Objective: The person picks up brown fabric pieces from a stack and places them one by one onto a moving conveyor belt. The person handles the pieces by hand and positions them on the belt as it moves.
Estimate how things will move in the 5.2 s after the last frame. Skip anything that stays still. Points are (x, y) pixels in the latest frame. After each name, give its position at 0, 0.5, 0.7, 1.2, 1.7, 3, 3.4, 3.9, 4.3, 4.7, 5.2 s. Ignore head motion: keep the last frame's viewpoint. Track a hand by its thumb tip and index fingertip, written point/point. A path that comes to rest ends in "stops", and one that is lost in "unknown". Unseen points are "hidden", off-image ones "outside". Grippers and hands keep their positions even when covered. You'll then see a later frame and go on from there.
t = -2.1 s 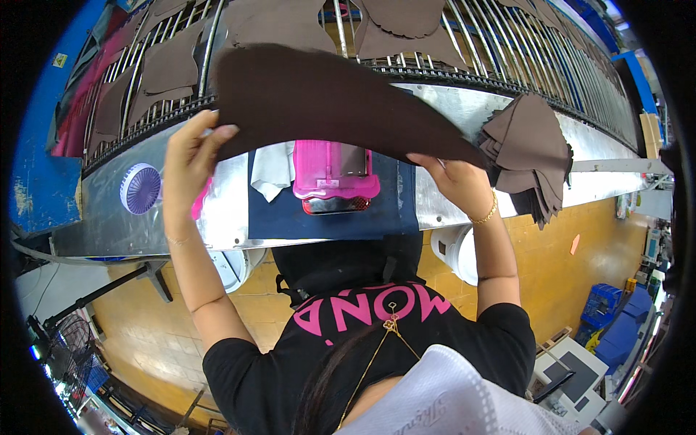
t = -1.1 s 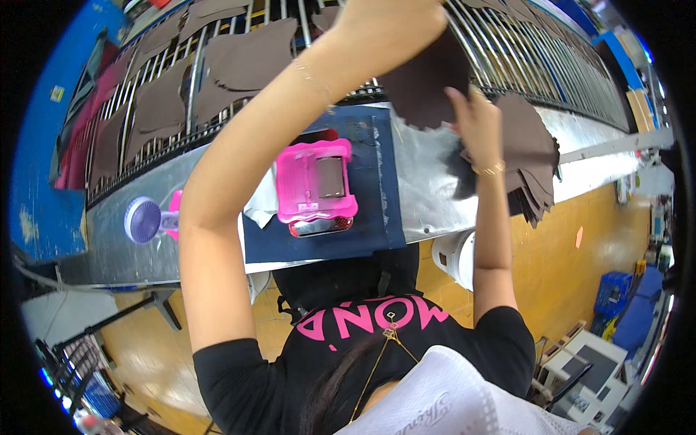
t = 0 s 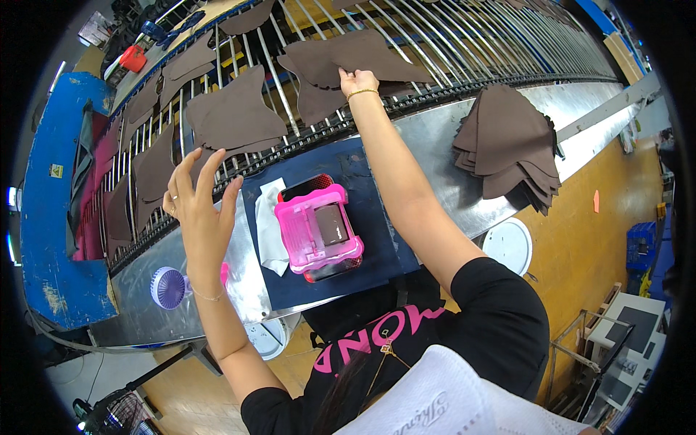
brown scalloped fabric piece: (361, 57) (349, 64) stops
brown scalloped fabric piece: (513, 128) (513, 128) (513, 128) (504, 129) (507, 125) (231, 175) (362, 164) (464, 102) (439, 23) (417, 42) (408, 51)
left hand: (236, 182)/(221, 154) (245, 195)/(231, 167) (244, 197)/(231, 171) (267, 193)/(255, 166) (264, 209)/(251, 181) (155, 262)/(153, 257) (251, 228)/(250, 222) (349, 187)/(342, 177) (267, 204)/(254, 186) (244, 225)/(232, 212) (263, 216)/(252, 200)
right hand: (362, 67)/(367, 68) (342, 82)/(329, 83) (467, 102)/(466, 97) (535, 158)/(550, 159) (536, 155)/(550, 153) (319, 212)/(332, 199) (413, 201)/(412, 196) (524, 157)/(521, 144) (435, 56)/(435, 44) (421, 57)/(422, 53) (546, 130)/(556, 130)

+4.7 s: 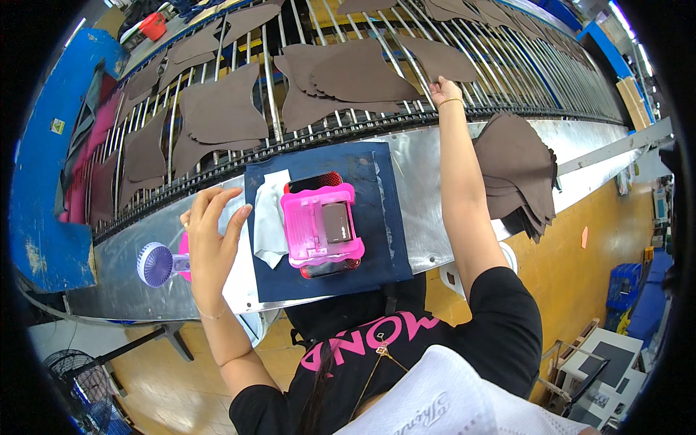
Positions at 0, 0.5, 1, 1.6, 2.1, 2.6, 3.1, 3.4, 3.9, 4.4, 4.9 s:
brown scalloped fabric piece: (513, 152) (515, 153) (513, 155) (522, 143) (325, 119) (252, 146) (451, 187) (488, 124) (454, 65) (435, 86) (435, 86)
brown scalloped fabric piece: hidden hidden hidden hidden (502, 155) (502, 155) (502, 155) (502, 155) (502, 155) (502, 155) (516, 160)
left hand: (249, 209)/(238, 194) (270, 203)/(260, 185) (276, 209)/(266, 192) (277, 200)/(269, 178) (219, 172)/(225, 180) (166, 230)/(164, 219) (323, 209)/(319, 203) (352, 189)/(353, 160) (216, 236)/(196, 211) (218, 243)/(199, 223) (241, 223)/(227, 201)
right hand: (440, 74)/(442, 70) (549, 163)/(558, 164) (531, 187)/(546, 192) (555, 169)/(555, 165) (428, 154)/(428, 143) (351, 207)/(342, 198) (485, 216)/(484, 217) (549, 158)/(544, 147) (497, 83)/(496, 76) (493, 84)/(486, 73) (538, 195)/(551, 197)

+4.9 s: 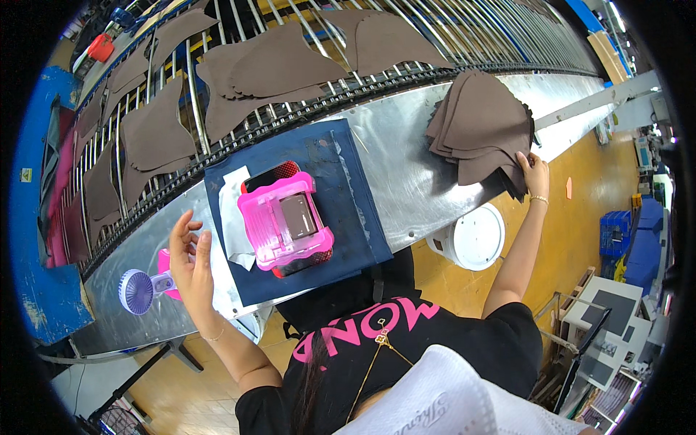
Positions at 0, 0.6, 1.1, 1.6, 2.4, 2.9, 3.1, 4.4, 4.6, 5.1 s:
brown scalloped fabric piece: (489, 120) (489, 74) (217, 152) (246, 154) (462, 144) (400, 62) (383, 37) (329, 57) stops
brown scalloped fabric piece: hidden (472, 150) (472, 150) (472, 150) (472, 150) (472, 150) (472, 150) (493, 126) (491, 123) (471, 82)
left hand: (206, 234)/(189, 213) (236, 205)/(215, 174) (129, 242)/(131, 234) (169, 243)/(163, 235) (342, 152)/(333, 142) outside outside (238, 186)/(224, 148) (239, 190)/(223, 154) (261, 177)/(227, 126)
right hand: (517, 153)/(532, 154) (562, 109)/(562, 100) (317, 182)/(333, 167) (339, 196)/(353, 193) (500, 158)/(510, 158) (463, 75)/(469, 87) (441, 58)/(441, 65) (511, 147)/(529, 143) (511, 146)/(533, 142) (535, 109)/(536, 87)

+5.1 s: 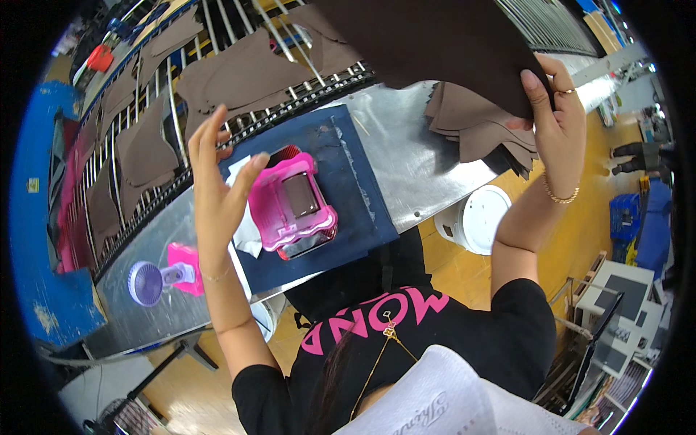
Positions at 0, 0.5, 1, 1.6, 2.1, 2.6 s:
brown scalloped fabric piece: (440, 38) (182, 147) (251, 140) (471, 137) (415, 116) (363, 26)
left hand: (261, 160)/(227, 114) (123, 246)/(121, 238) (187, 219)/(189, 217) (337, 169)/(329, 157) outside outside
right hand: (523, 74)/(522, 54) (284, 174)/(302, 158) (351, 173)/(352, 165) (510, 171)/(523, 180) (465, 113)/(477, 122) (366, 66)/(365, 65)

